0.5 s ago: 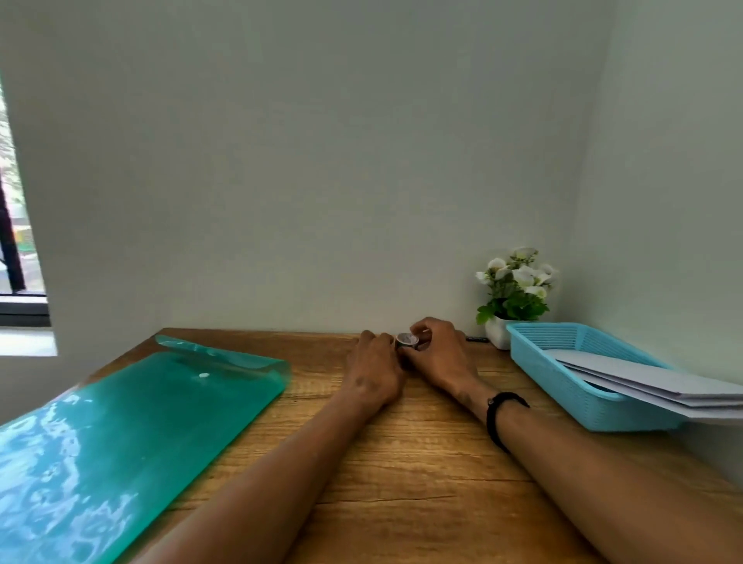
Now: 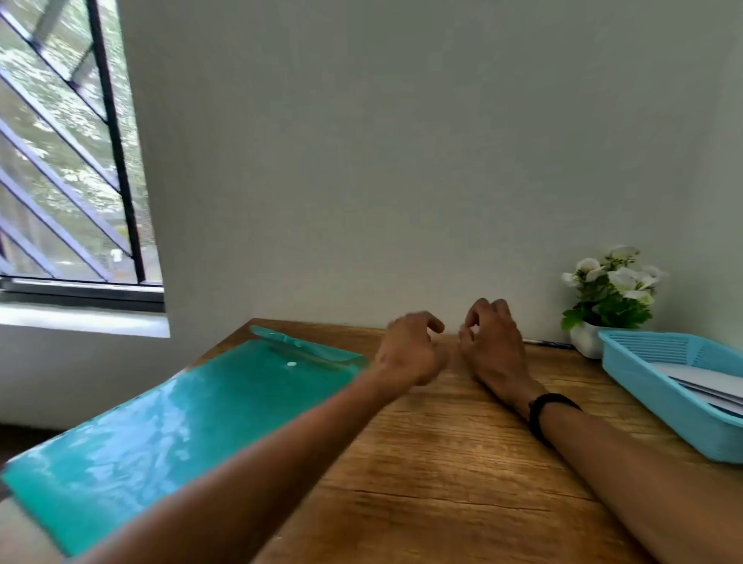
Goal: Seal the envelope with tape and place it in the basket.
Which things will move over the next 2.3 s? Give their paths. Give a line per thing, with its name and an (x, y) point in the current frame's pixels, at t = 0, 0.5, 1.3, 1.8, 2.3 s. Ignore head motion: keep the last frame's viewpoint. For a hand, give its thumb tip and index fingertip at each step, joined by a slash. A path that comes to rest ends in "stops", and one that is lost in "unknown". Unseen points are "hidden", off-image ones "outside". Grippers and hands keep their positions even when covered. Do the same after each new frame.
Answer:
teal plastic envelope folder: (186, 424) (146, 477) (107, 484) (110, 482) (86, 474)
left hand: (443, 344)/(442, 326) (252, 376)/(257, 373) (250, 370)/(256, 364) (252, 369)/(258, 363) (230, 470)/(239, 411)
right hand: (463, 328)/(470, 325) (299, 368)/(288, 358) (287, 362)/(290, 365) (289, 361)/(286, 361) (284, 354)/(276, 356)

